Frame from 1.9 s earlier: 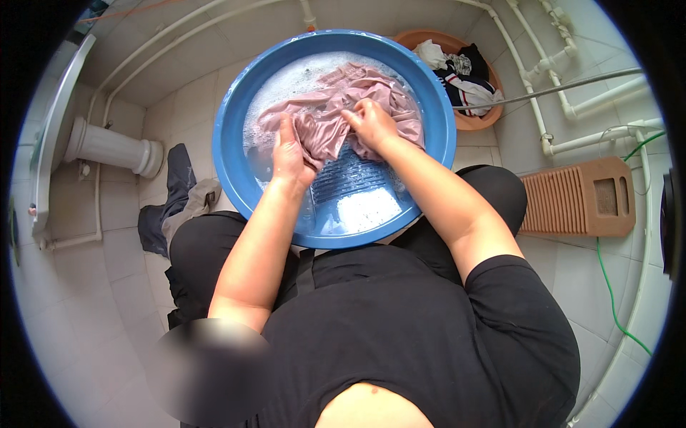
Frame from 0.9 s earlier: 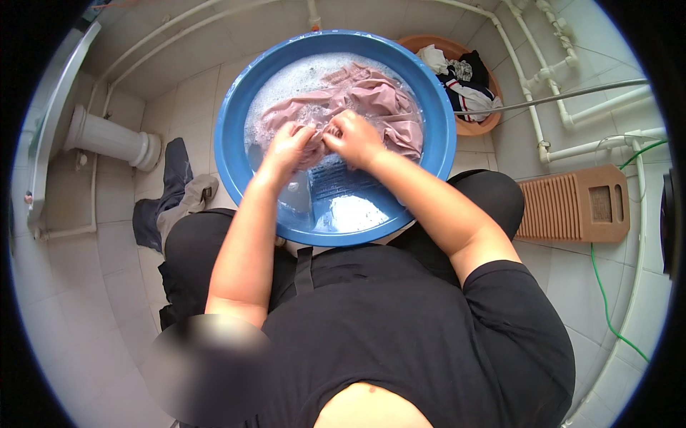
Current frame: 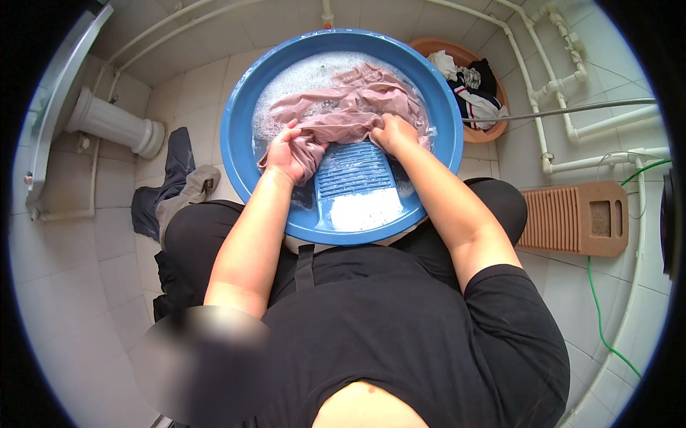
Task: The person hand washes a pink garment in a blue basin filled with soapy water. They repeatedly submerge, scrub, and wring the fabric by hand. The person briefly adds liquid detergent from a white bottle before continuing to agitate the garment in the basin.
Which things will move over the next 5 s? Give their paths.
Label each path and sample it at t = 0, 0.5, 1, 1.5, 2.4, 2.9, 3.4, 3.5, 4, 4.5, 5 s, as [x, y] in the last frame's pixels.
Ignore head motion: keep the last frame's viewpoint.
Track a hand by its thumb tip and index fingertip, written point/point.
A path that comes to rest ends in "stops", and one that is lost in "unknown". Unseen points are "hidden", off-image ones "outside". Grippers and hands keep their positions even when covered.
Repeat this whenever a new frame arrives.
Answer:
pink garment: [345, 112] [356, 122] [353, 118] [342, 118] [353, 123] [360, 119] [349, 131] [345, 133] [361, 123] [347, 120] [345, 117]
left hand: [295, 127]/[302, 119] [324, 129]/[340, 134] [324, 135]/[337, 142] [275, 118]/[292, 109] [318, 124]/[338, 122] [311, 128]/[328, 136] [306, 155]/[290, 155] [316, 161]/[304, 145] [325, 165]/[322, 157] [321, 125]/[312, 112] [314, 135]/[313, 115]
right hand: [367, 134]/[374, 124] [316, 175]/[322, 170] [323, 143]/[332, 147] [351, 111]/[349, 113] [311, 189]/[313, 188] [307, 172]/[319, 171] [384, 130]/[373, 117] [388, 133]/[373, 120] [395, 74]/[394, 75] [386, 130]/[385, 110] [382, 128]/[385, 127]

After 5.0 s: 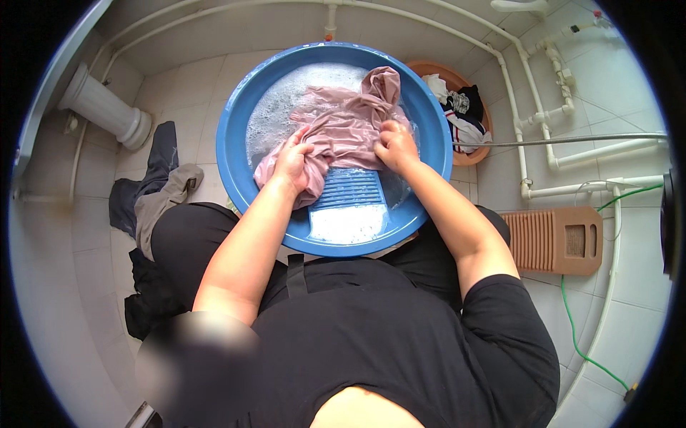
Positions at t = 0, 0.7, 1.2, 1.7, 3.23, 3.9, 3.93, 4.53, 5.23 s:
pink garment: [343, 131] [345, 149] [336, 145] [342, 137] [326, 144] [336, 143] [339, 144] [355, 177] [362, 160]
left hand: [312, 145]/[313, 125] [341, 135]/[350, 141] [333, 183]/[319, 159] [306, 117]/[315, 107] [302, 151]/[297, 138] [323, 129]/[340, 135] [324, 128]/[340, 134] [324, 234]/[321, 231] [356, 184]/[349, 174]
right hand: [377, 146]/[380, 145] [345, 139]/[354, 139] [357, 133]/[351, 118] [384, 127]/[386, 118] [336, 133]/[346, 120] [338, 123]/[341, 132] [353, 115]/[351, 126] [402, 172]/[406, 170] [404, 147]/[408, 149]

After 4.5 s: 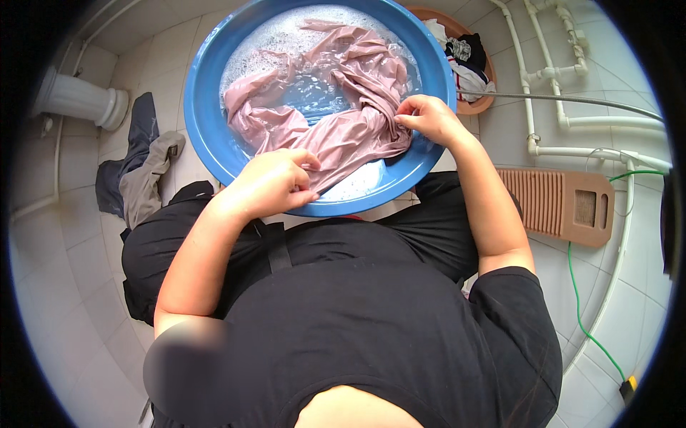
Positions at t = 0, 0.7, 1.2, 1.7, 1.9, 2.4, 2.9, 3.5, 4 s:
pink garment: [343, 123] [351, 104] [340, 93] [335, 104] [338, 106] [335, 99] [354, 96] [339, 107] [335, 106]
left hand: [309, 191]/[305, 187] [344, 131]/[336, 121] [329, 109]/[350, 110] [309, 117]/[327, 114] [325, 130]/[335, 125] [327, 137]/[332, 138] [318, 108]/[327, 109] [303, 100]/[313, 102] [327, 122]/[339, 122]
right hand: [398, 118]/[403, 116] [400, 90]/[405, 92] [376, 87]/[363, 109] [367, 120]/[356, 107] [362, 114]/[360, 89] [336, 129]/[333, 125] [406, 99]/[395, 101] [406, 116]/[402, 116] [346, 124]/[333, 133]

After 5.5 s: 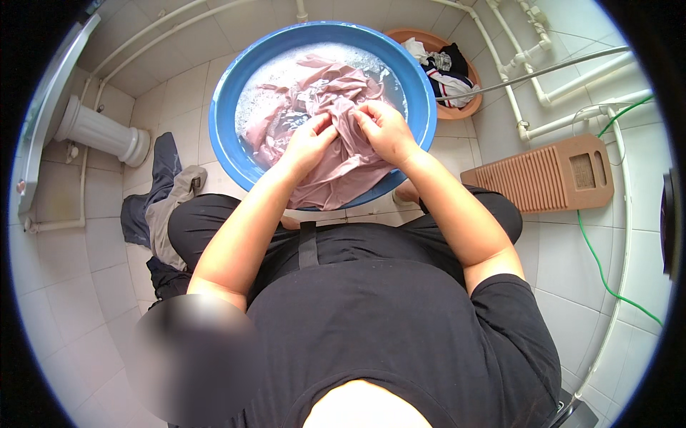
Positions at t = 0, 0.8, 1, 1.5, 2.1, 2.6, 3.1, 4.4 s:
left hand: [340, 129]/[343, 118] [320, 109]/[321, 108] [319, 107]/[320, 109] [299, 114]/[306, 113] [315, 115]/[301, 105] [316, 117]/[309, 95] [462, 168]/[477, 158] [459, 130]/[468, 128]
right hand: [355, 117]/[356, 117] [403, 83]/[394, 89] [383, 103]/[377, 112] [418, 118]/[410, 121] [388, 105]/[401, 96] [389, 141]/[392, 130] [622, 267]/[623, 266] [600, 211]/[584, 205]

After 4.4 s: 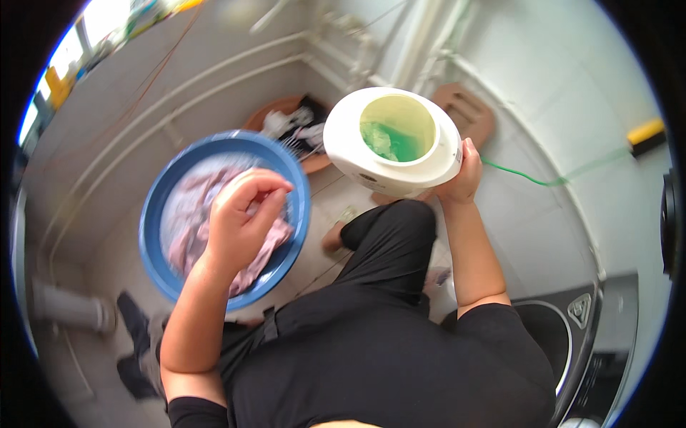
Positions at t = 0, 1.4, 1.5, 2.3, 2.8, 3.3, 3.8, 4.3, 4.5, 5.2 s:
white bottle of green detergent: [392, 142] [476, 177] [474, 193] [405, 257] stops
large white jug with pink and blue label: [441, 291] [441, 291] [441, 291] [441, 291] [441, 291] [447, 278] [457, 250] stops
left hand: [283, 196]/[288, 190] [280, 188]/[288, 184] [279, 183]/[286, 179] [293, 186]/[297, 186] [292, 183]/[297, 183] [284, 168]/[288, 168] [294, 164]/[299, 165] [387, 188]/[404, 175] [372, 179]/[387, 166] [340, 172]/[350, 164]
right hand: [469, 144]/[454, 152] [517, 184]/[501, 181] [496, 201]/[487, 199] [382, 279]/[389, 275] [368, 299]/[368, 301] [412, 310]/[417, 317] [411, 295]/[413, 299] [454, 253]/[452, 250] [450, 252]/[450, 251] [421, 274]/[418, 276]

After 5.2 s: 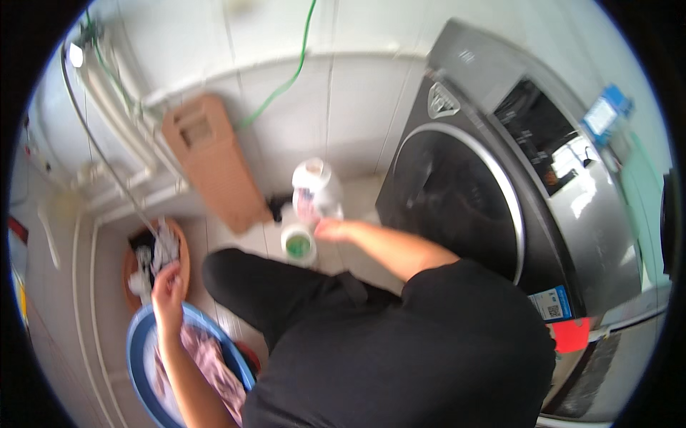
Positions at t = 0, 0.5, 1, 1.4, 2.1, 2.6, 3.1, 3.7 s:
white bottle of green detergent: [298, 246] [298, 246] [298, 246] [298, 246] [295, 242] [256, 208] [243, 200] [296, 239]
large white jug with pink and blue label: [316, 193] [316, 193] [335, 177] [337, 187] stops
left hand: [177, 281]/[176, 268] [139, 322]/[140, 316] [143, 320]/[144, 314] [151, 328]/[151, 322] [164, 336]/[163, 330] [161, 341]/[161, 333] [161, 354]/[160, 347] [177, 353]/[176, 348]
right hand: [317, 235]/[319, 238] [351, 220]/[357, 215] [344, 204]/[351, 199] [348, 212]/[361, 208] [304, 241]/[309, 249] [279, 223]/[283, 201] [266, 207]/[268, 190] [305, 237]/[310, 232]

